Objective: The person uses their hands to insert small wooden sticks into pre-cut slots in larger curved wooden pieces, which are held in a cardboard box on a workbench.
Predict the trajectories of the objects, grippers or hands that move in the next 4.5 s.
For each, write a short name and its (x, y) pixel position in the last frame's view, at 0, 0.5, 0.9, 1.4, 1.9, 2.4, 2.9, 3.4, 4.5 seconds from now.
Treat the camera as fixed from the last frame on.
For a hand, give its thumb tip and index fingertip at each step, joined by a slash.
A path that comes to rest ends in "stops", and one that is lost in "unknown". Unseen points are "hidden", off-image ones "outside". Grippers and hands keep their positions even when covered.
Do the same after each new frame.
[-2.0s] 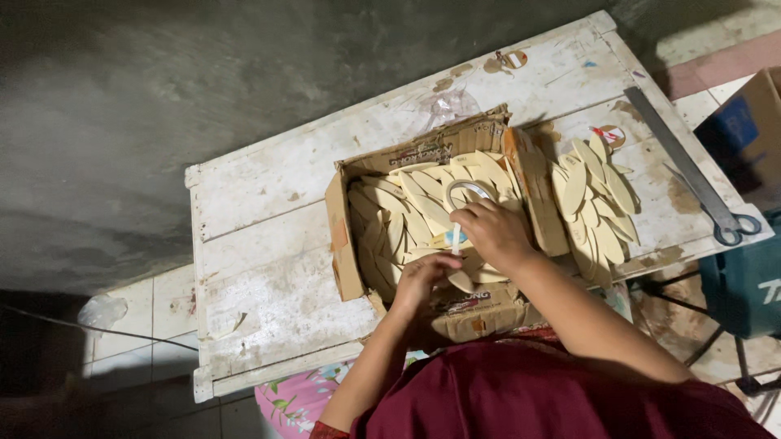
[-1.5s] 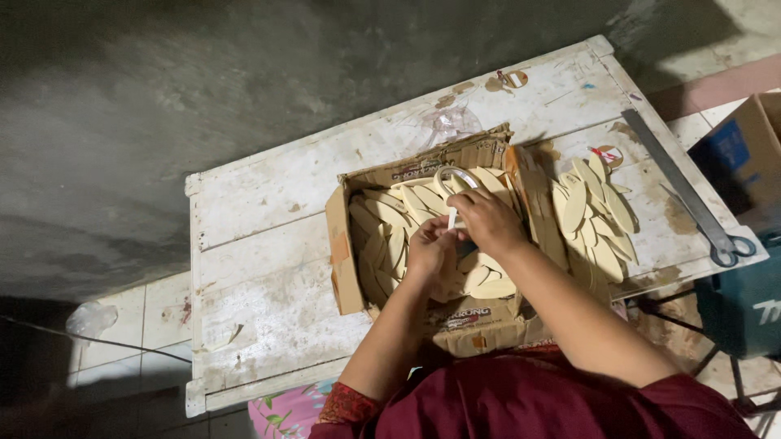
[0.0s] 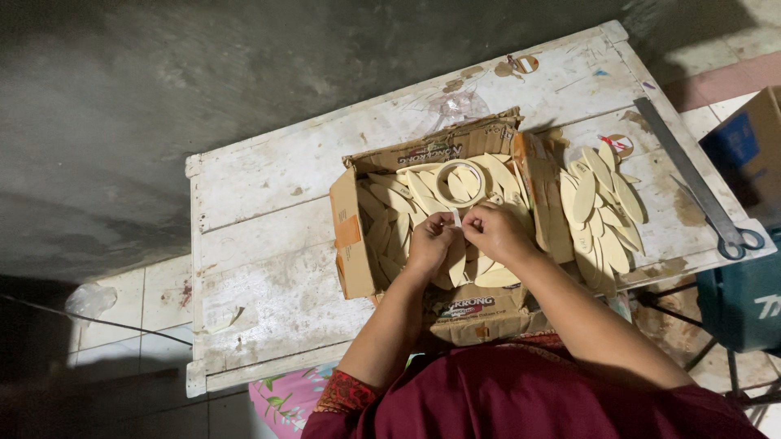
flat cream oval piece: (456, 260) (462, 261) (470, 252) (468, 251) (476, 266) stops
left hand: (449, 231)/(455, 219) (456, 225)/(458, 224) (453, 229)/(456, 228) (456, 230)/(457, 232) stops

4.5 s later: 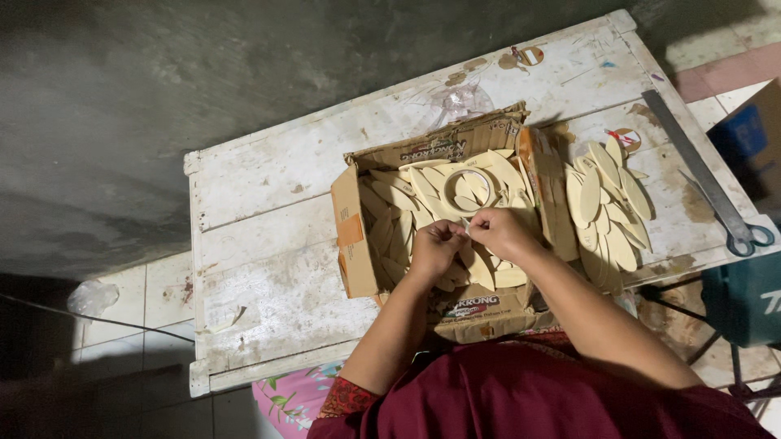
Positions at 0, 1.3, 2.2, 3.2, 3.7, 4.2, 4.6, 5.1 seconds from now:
roll of white tape: (469, 191) (469, 191) (469, 191) (491, 170) (508, 157) (518, 135) (464, 171) (457, 192)
flat cream oval piece: (478, 268) (478, 268) (479, 269) (455, 267) (448, 272) stops
left hand: (465, 235)/(467, 231) (467, 233)/(467, 235) (466, 235)/(468, 235) (461, 229)/(465, 228) (454, 217)/(463, 231) (461, 219)/(465, 221) (479, 217)/(476, 215) (470, 224)/(469, 226)
right hand: (468, 233)/(470, 231) (470, 234)/(473, 233) (472, 233)/(473, 229) (482, 202)/(482, 196) (492, 191)/(492, 182) (509, 172)/(511, 165) (485, 198)/(476, 189) (472, 214)/(463, 211)

